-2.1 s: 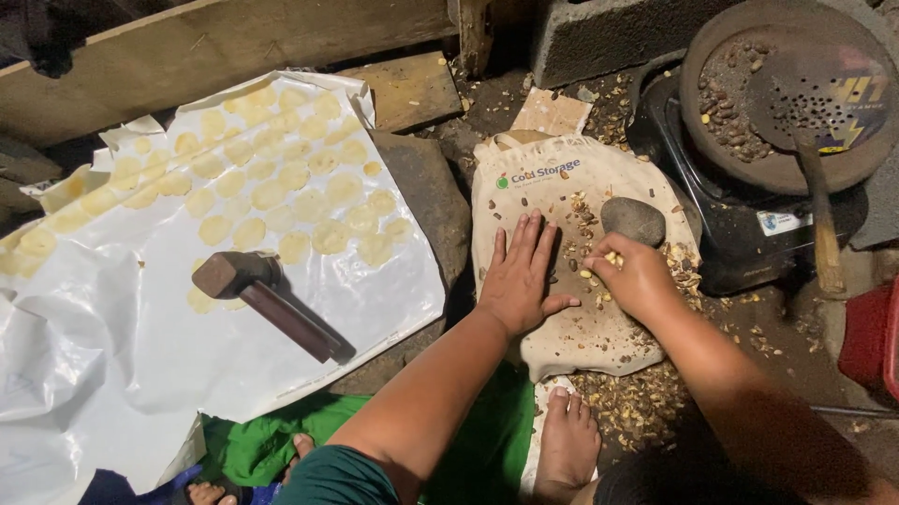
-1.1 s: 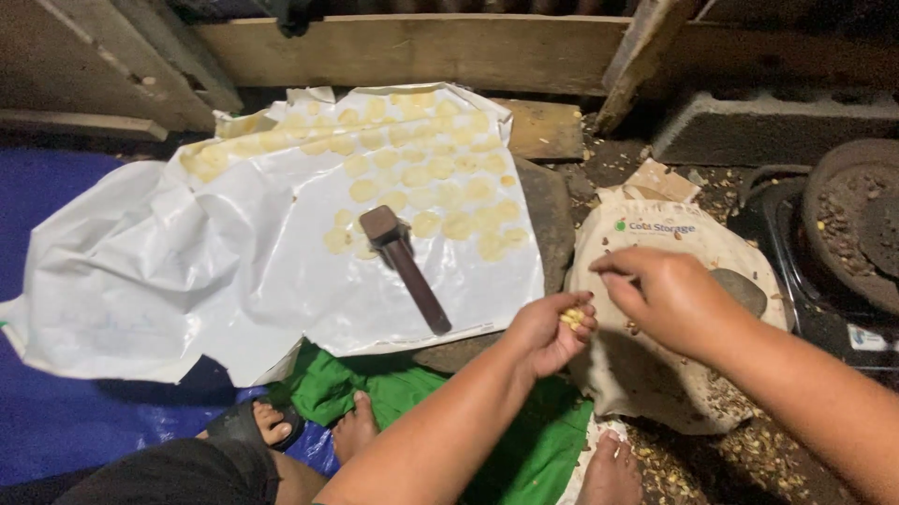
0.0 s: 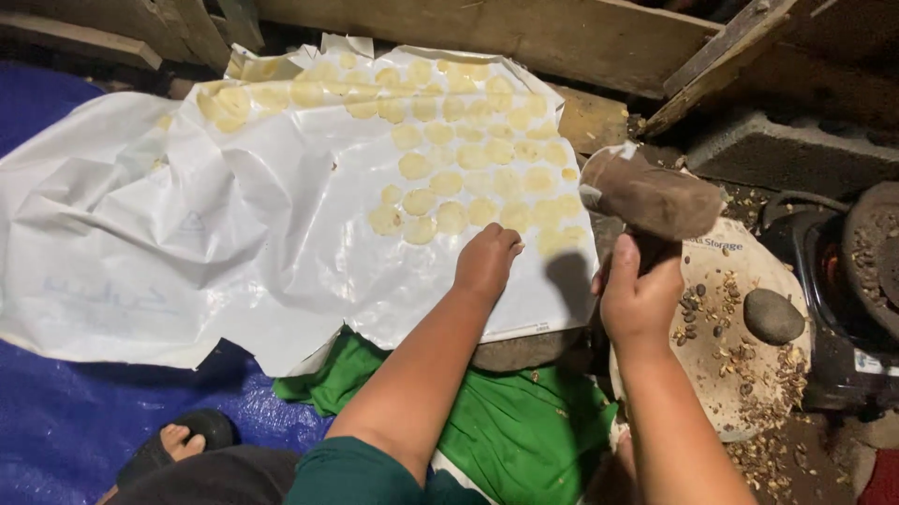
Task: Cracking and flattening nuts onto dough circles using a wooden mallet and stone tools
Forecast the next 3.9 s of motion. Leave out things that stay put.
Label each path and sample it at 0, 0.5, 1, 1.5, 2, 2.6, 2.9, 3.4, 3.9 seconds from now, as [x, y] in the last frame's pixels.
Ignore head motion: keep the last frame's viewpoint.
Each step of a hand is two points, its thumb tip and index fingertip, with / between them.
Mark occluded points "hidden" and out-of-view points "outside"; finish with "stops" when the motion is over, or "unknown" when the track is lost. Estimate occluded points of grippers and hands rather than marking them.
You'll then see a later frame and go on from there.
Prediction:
dark brown square-headed mallet: [649, 224] [567, 231] [628, 226] [543, 271] [547, 245] [599, 207] [514, 252] [525, 246] [511, 263]
left hand: [518, 255]/[516, 247] [451, 228]/[458, 225] [520, 255]/[521, 247] [433, 215]/[430, 209] [415, 215]/[421, 203] [494, 250]/[483, 215] [418, 228]/[404, 208] [434, 221]/[427, 222] [422, 226]/[402, 211]
right hand: [605, 245]/[606, 266] [543, 253]/[566, 258] [581, 245]/[593, 259] [530, 274]/[558, 267] [530, 254]/[556, 257] [561, 226]/[581, 223] [502, 260]/[532, 251] [508, 259]/[536, 260] [499, 274]/[534, 259]

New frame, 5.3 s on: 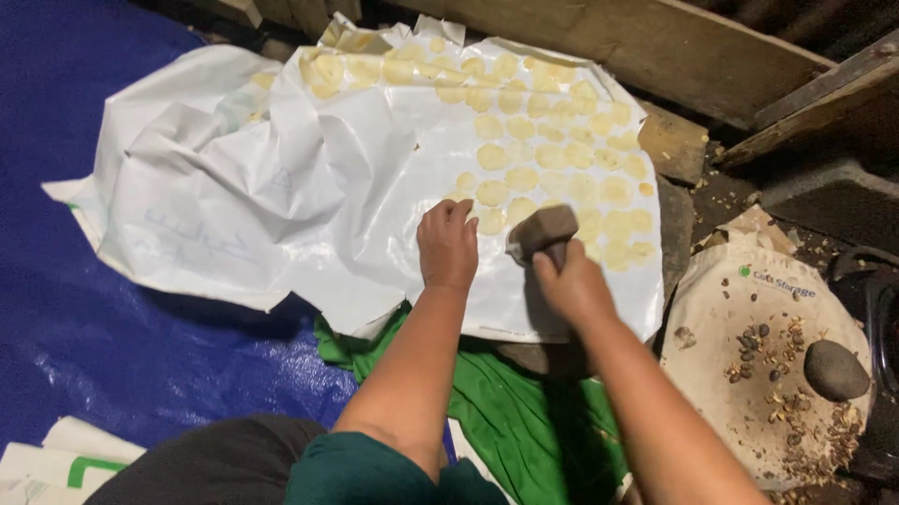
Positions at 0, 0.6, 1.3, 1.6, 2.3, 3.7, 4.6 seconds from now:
dark brown square-headed mallet: [551, 247] [608, 228] [565, 231] [560, 232] [531, 224] [594, 249] [610, 268]
white plastic sheet with yellow discs: [369, 182] [369, 182] [369, 182] [369, 182] [369, 182] [362, 180] [374, 140]
left hand: [471, 220]/[465, 204] [517, 234]/[529, 212] [461, 218]/[460, 214] [488, 242]/[491, 230] [441, 237]/[454, 218] [516, 154]/[471, 118] outside
right hand: [538, 259]/[567, 251] [582, 238]/[604, 247] [544, 247]/[576, 240] [538, 240]/[563, 249] [521, 240]/[547, 235] [581, 261]/[610, 254] outside

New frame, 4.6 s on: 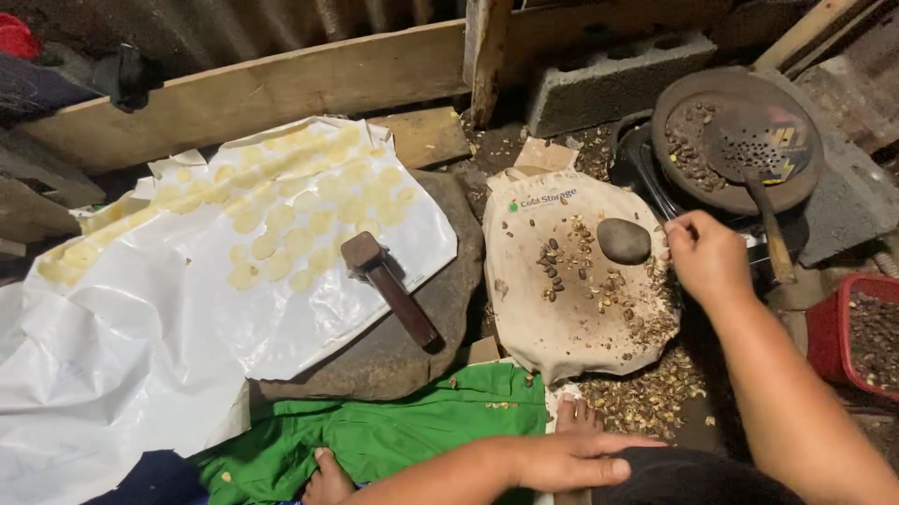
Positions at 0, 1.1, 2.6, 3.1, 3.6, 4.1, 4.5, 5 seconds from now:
rounded grey stone: [624, 240] [633, 265] [584, 319] [587, 320] [599, 314] [626, 273] [595, 256] [593, 271]
left hand: [618, 457]/[634, 450] [582, 280]/[586, 243] [562, 272]/[576, 248] [561, 271]/[571, 255] [568, 265]/[569, 259] [574, 270]/[573, 263] [555, 260]/[553, 246] [566, 266]/[559, 256]
right hand: [671, 229]/[671, 229] [626, 278]/[634, 245] [584, 332]/[578, 305] [591, 329]/[586, 303] [593, 318]/[604, 299] [618, 283]/[625, 256] [589, 265]/[590, 239] [591, 278]/[592, 254]

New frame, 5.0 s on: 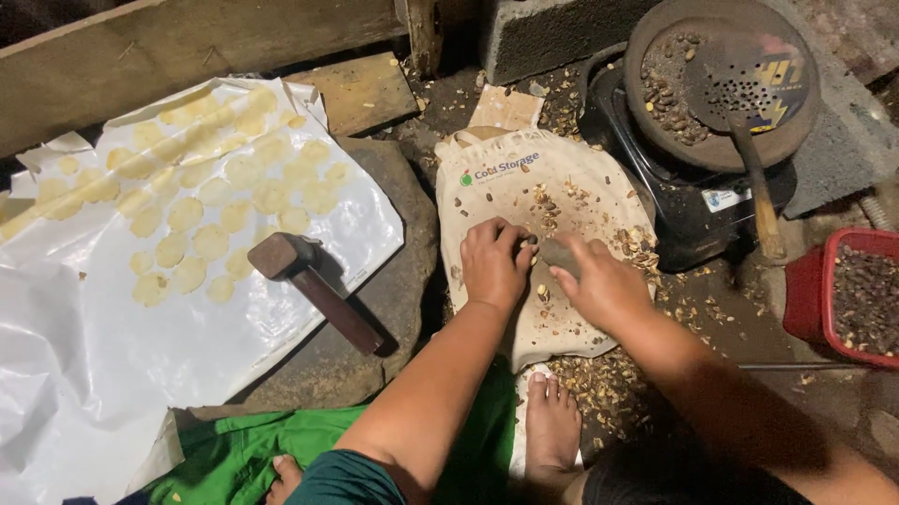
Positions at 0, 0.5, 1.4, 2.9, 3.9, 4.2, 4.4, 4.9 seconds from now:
rounded grey stone: [562, 258] [551, 228] [530, 231] [543, 236] [550, 240] [523, 237] [541, 224] [536, 240]
left hand: [532, 249]/[524, 238] [509, 250]/[512, 238] [502, 248]/[497, 224] [514, 241]/[508, 236] [518, 244]/[509, 238] [500, 250]/[494, 232] [499, 247]/[498, 234] [506, 242]/[502, 234]
right hand: [558, 268]/[560, 238] [549, 233]/[550, 205] [531, 243]/[530, 209] [541, 248]/[546, 219] [546, 249]/[543, 217] [523, 250]/[517, 218] [536, 238]/[538, 207] [536, 254]/[529, 223]

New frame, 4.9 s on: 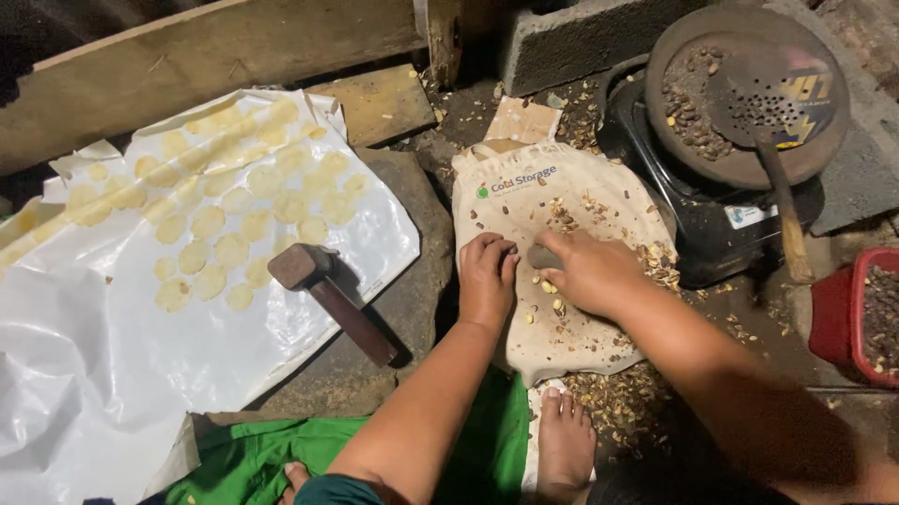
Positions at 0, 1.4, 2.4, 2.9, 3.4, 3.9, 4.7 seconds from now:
rounded grey stone: [551, 257] [551, 239] [534, 245] [544, 253] [536, 228] [580, 223] [600, 220]
left hand: [520, 257]/[516, 249] [526, 261]/[518, 242] [504, 260]/[502, 246] [514, 249]/[507, 248] [522, 281]/[497, 239] [526, 305]/[498, 258] [520, 312]/[498, 283]
right hand: [550, 271]/[543, 239] [553, 253]/[552, 220] [535, 250]/[529, 221] [543, 262]/[538, 234] [533, 243]/[537, 210] [571, 249]/[564, 211] [576, 283]/[572, 275]

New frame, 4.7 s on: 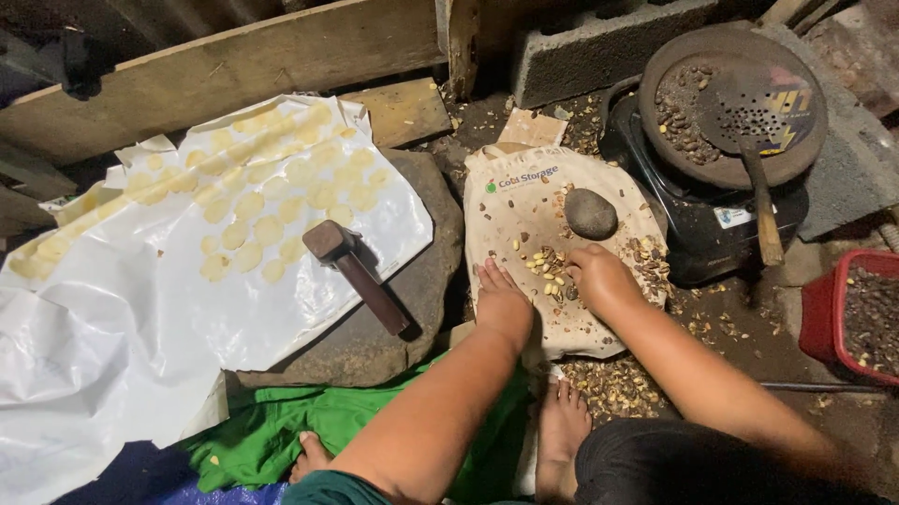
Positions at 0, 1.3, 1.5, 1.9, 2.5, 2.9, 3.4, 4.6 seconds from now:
right hand: [571, 272]/[569, 266] [551, 273]/[540, 263] [556, 274]/[552, 264] [571, 255]/[568, 251] [579, 266]/[566, 243] [572, 265]/[573, 221] [568, 272]/[555, 262] [560, 274]/[558, 265]

